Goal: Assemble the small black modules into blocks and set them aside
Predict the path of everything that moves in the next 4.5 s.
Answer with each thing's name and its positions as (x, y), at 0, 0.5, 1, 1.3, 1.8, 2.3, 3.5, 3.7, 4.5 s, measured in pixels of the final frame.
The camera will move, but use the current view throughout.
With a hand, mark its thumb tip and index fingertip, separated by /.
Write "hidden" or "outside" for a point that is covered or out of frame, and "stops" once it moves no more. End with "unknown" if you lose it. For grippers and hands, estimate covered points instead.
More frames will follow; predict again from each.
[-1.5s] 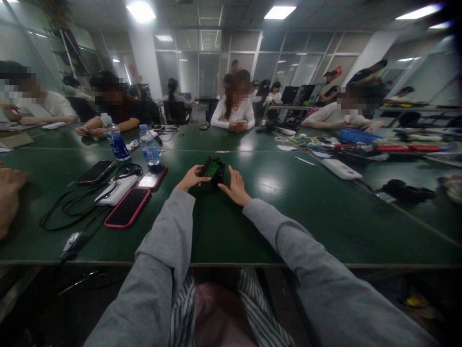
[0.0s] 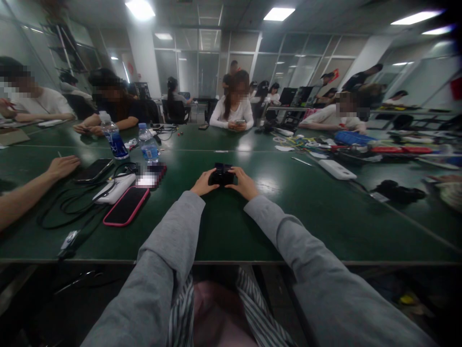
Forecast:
left hand: (218, 187)/(216, 169) (218, 183)/(216, 170) (218, 182)/(214, 170) (218, 182)/(215, 170) (221, 181)/(222, 176) stops

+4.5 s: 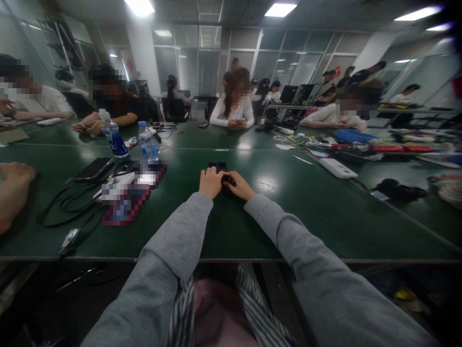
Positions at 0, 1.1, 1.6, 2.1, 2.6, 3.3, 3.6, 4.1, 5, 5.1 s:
black module casing: (217, 167) (213, 165) (207, 162) stops
black module casing: (226, 178) (223, 179) (210, 172) stops
left hand: (221, 180)/(222, 176) (217, 180)/(217, 172) (211, 175)/(208, 170) (211, 176)/(209, 170) (215, 176)/(211, 171) (215, 176)/(210, 172) (215, 176)/(210, 172) (217, 173)/(211, 169) (210, 176)/(206, 165) (210, 176)/(206, 165)

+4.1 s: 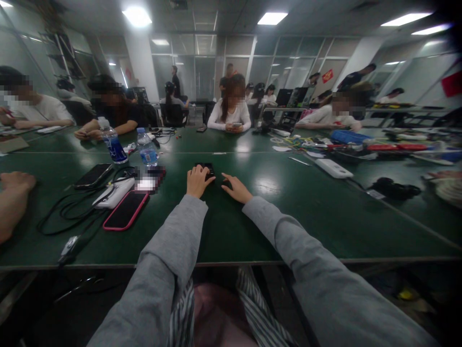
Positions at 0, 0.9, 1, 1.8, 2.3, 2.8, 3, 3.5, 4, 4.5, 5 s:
black module casing: (204, 168) (204, 168) (204, 168) (205, 169) (205, 170) (197, 173) stops
black module casing: (208, 175) (207, 177) (206, 177) (208, 179) (213, 180) (219, 175) (219, 175) stops
left hand: (214, 176)/(209, 173) (208, 180)/(204, 169) (208, 180)/(204, 169) (208, 183)/(200, 165) (204, 184)/(200, 168) (201, 181)/(198, 169) (196, 180)/(192, 166) (198, 180)/(192, 167) (201, 182)/(195, 166) (197, 182)/(192, 167) (190, 182)/(191, 172)
right hand: (223, 187)/(222, 173) (221, 188)/(218, 175) (219, 188)/(216, 175) (211, 192)/(212, 174) (215, 187)/(214, 176) (220, 182)/(225, 178) (222, 181)/(227, 177) (224, 180)/(230, 176) (226, 180)/(232, 175) (229, 179)/(232, 170) (230, 179)/(230, 169)

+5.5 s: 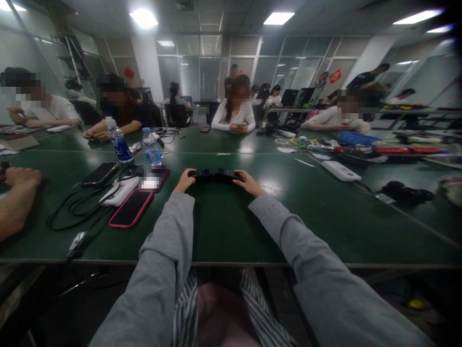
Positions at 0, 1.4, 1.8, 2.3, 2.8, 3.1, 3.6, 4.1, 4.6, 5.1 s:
black module casing: (228, 175) (230, 176) (234, 173) (232, 176) (231, 177) (229, 179) (245, 167) (239, 172) stops
small green circuit board: hidden hidden hidden hidden hidden hidden (223, 179) (223, 179) (227, 175) (232, 174)
left hand: (193, 182)/(196, 171) (193, 181)/(195, 170) (199, 182)/(197, 170) (202, 182)/(200, 171) (191, 174)/(190, 162) (206, 176)/(210, 175) (204, 176)/(209, 176) (203, 175)/(208, 177) (199, 174)/(205, 175) (199, 180)/(199, 167)
right hand: (233, 181)/(234, 172) (234, 181)/(238, 172) (235, 179)/(241, 171) (236, 181)/(238, 171) (236, 182)/(237, 170) (235, 186)/(233, 175) (245, 173)/(252, 165) (238, 174)/(243, 162) (229, 181)/(230, 168) (232, 179)/(241, 169)

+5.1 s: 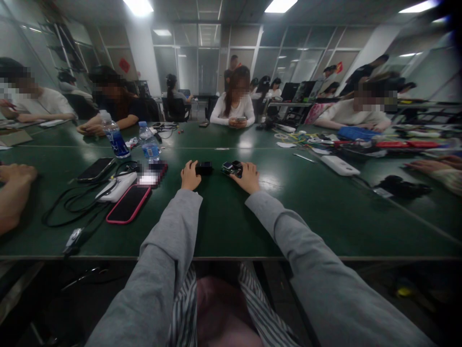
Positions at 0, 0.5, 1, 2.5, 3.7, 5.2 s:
black module casing: (203, 169) (206, 170) (209, 157) (211, 165) (206, 165) (206, 165)
black module casing: (238, 165) (238, 165) (238, 165) (233, 163) (226, 164) (226, 163)
left hand: (198, 175)/(198, 162) (204, 176)/(199, 163) (207, 167)/(202, 154) (218, 180)/(215, 170) stops
right hand: (232, 174)/(241, 164) (235, 171)/(247, 165) (237, 173)/(246, 163) (228, 178)/(230, 167) (223, 180)/(221, 172) (224, 179)/(221, 171)

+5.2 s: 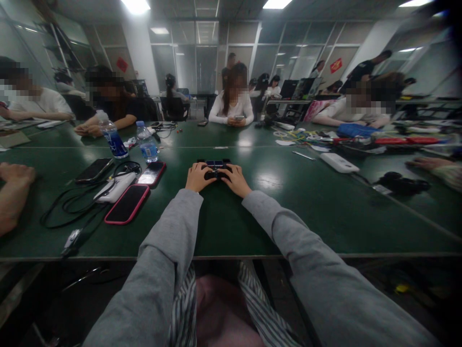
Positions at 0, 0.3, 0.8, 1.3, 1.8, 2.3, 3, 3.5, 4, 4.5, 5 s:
left hand: (215, 179)/(212, 172) (212, 181)/(209, 163) (206, 178)/(205, 166) (208, 179)/(206, 167) (208, 178)/(206, 167) (208, 178)/(206, 167) (208, 180)/(201, 162) (209, 181)/(201, 162) (188, 164)/(188, 160) (194, 177)/(195, 170) (193, 177)/(194, 170)
right hand: (223, 178)/(219, 170) (223, 178)/(219, 170) (223, 178)/(220, 170) (223, 178)/(219, 170) (224, 177)/(220, 169) (223, 177)/(220, 167) (228, 179)/(226, 168) (227, 179)/(226, 169) (235, 169)/(233, 161) (237, 179)/(232, 174) (238, 178)/(234, 170)

